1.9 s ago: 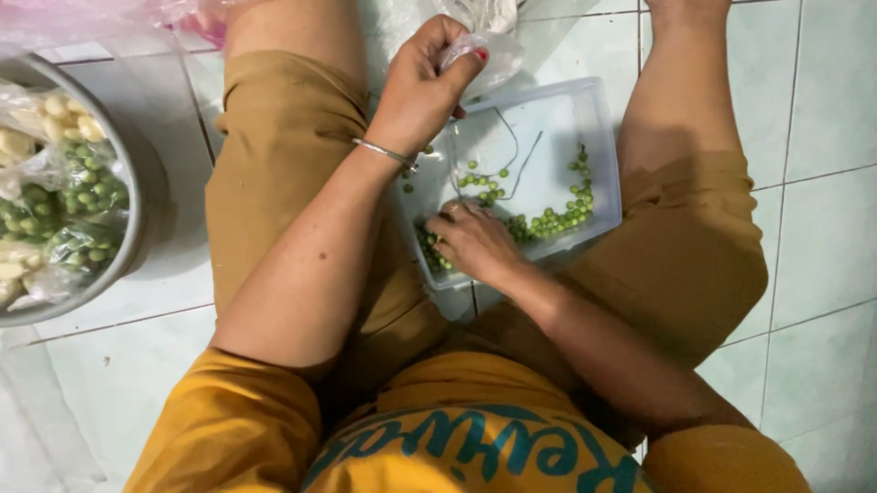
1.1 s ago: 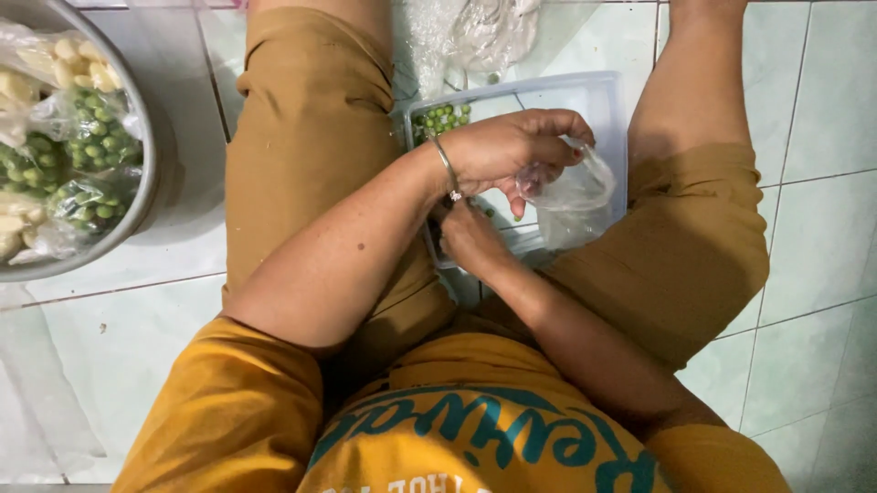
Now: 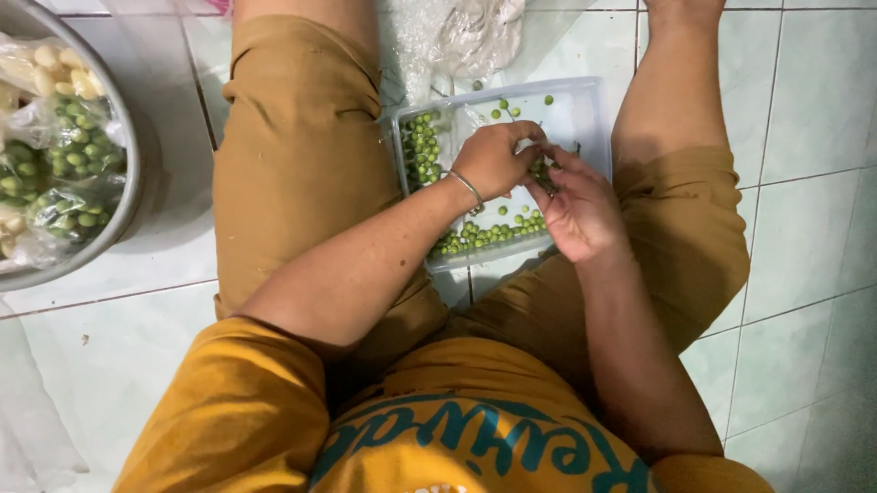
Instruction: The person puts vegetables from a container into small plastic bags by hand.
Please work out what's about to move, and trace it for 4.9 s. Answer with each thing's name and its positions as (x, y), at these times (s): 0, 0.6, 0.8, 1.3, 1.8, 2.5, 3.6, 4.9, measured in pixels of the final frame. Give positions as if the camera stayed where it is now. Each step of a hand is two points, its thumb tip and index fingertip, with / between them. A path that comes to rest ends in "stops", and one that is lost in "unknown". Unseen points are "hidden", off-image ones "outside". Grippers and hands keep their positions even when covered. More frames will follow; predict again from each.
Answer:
small clear plastic bag: (537, 167) (540, 169) (541, 133) (535, 130) (546, 141) (538, 146) (533, 142) (501, 189)
left hand: (532, 149)/(544, 145) (544, 144)/(549, 145) (532, 106)/(536, 112) (532, 107)/(536, 113) (536, 119)/(540, 125) (541, 129)/(545, 134) (538, 117)/(543, 130) (506, 167)/(510, 176)
right hand: (550, 167)/(543, 147) (555, 170)/(564, 149) (556, 172)/(565, 190) (430, 248)/(414, 214) (517, 221)/(512, 204) (542, 178)/(537, 164) (475, 247)/(467, 239) outside

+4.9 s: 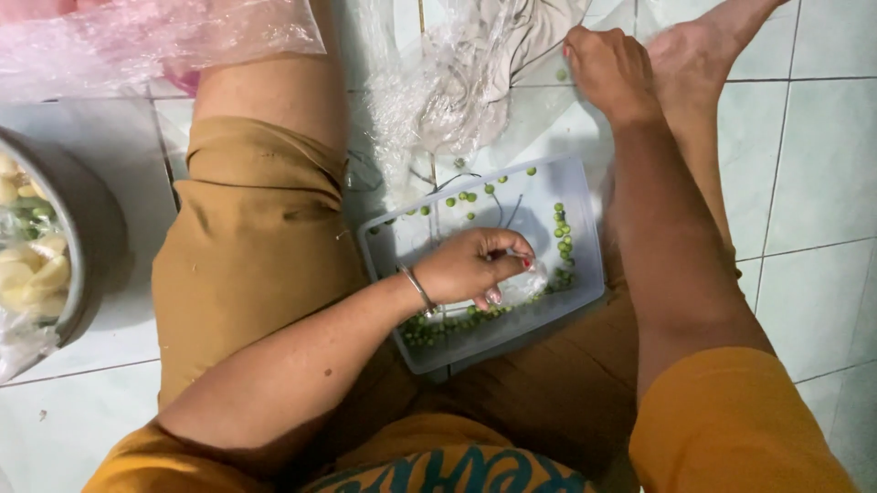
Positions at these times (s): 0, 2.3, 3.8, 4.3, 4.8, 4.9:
small clear plastic bag: (521, 285) (502, 275) (519, 288) (517, 259) (514, 232) (517, 233)
crumpled beige cloth: (496, 66) (496, 66) (473, 37) (500, 72) stops
left hand: (527, 264)/(531, 270) (503, 249)/(508, 244) (524, 273)/(528, 278) (514, 240)/(526, 250) (520, 211)/(528, 219) (521, 210)/(527, 217)
right hand: (577, 49)/(581, 55) (854, 332)/(865, 329) (456, 58)/outside (520, 138)/(530, 133) (541, 256)/(561, 250) (523, 276)/(547, 260)

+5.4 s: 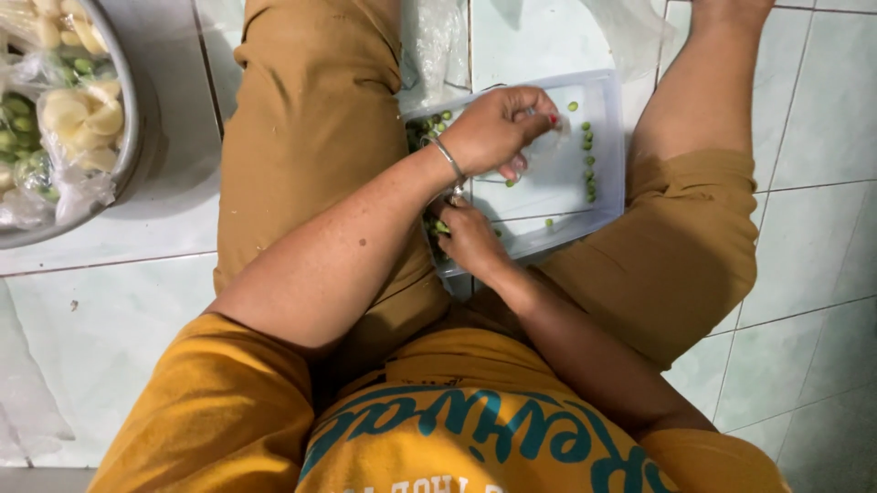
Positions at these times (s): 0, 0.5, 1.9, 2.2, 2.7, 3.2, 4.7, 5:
small clear plastic bag: (540, 142) (499, 180) (504, 173) (517, 167) (529, 206) (498, 213) (535, 129) (484, 80)
handful of small green vegetables: (440, 226) (558, 191) hidden hidden hidden hidden hidden hidden
left hand: (554, 116)/(557, 131) (553, 136)/(557, 145) (543, 133)/(549, 139) (528, 120)/(533, 117) (548, 212)/(544, 200) (517, 212)/(505, 218) (523, 145)/(505, 179) (480, 115)/(491, 134)
right hand: (445, 236)/(447, 229) (539, 191)/(537, 172) (543, 182)/(547, 164) (560, 182)/(560, 187) (612, 145)/(623, 136) (544, 137)/(531, 133) (502, 171)/(512, 168) (521, 190)/(508, 192)

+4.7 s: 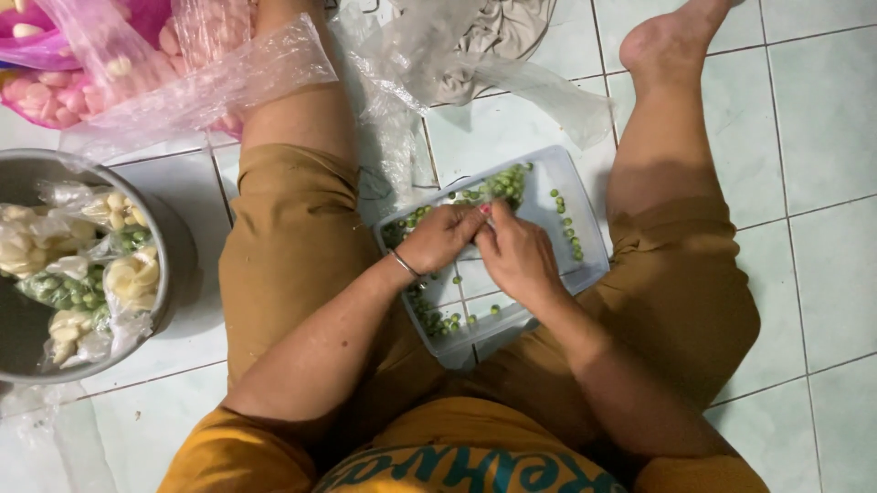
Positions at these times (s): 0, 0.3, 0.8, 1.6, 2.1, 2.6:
small clear plastic bag: (499, 189) (448, 159) (493, 243) (483, 228) (485, 218) (473, 210)
left hand: (488, 204)/(484, 235) (453, 186)/(466, 199) (487, 206)/(495, 209) (476, 206)/(483, 199) (471, 196)/(460, 179) (470, 198)/(469, 199)
right hand: (478, 228)/(488, 225) (495, 242)/(486, 245) (508, 198)/(510, 198) (477, 212)/(480, 182) (489, 198)/(507, 150) (479, 196)/(482, 161)

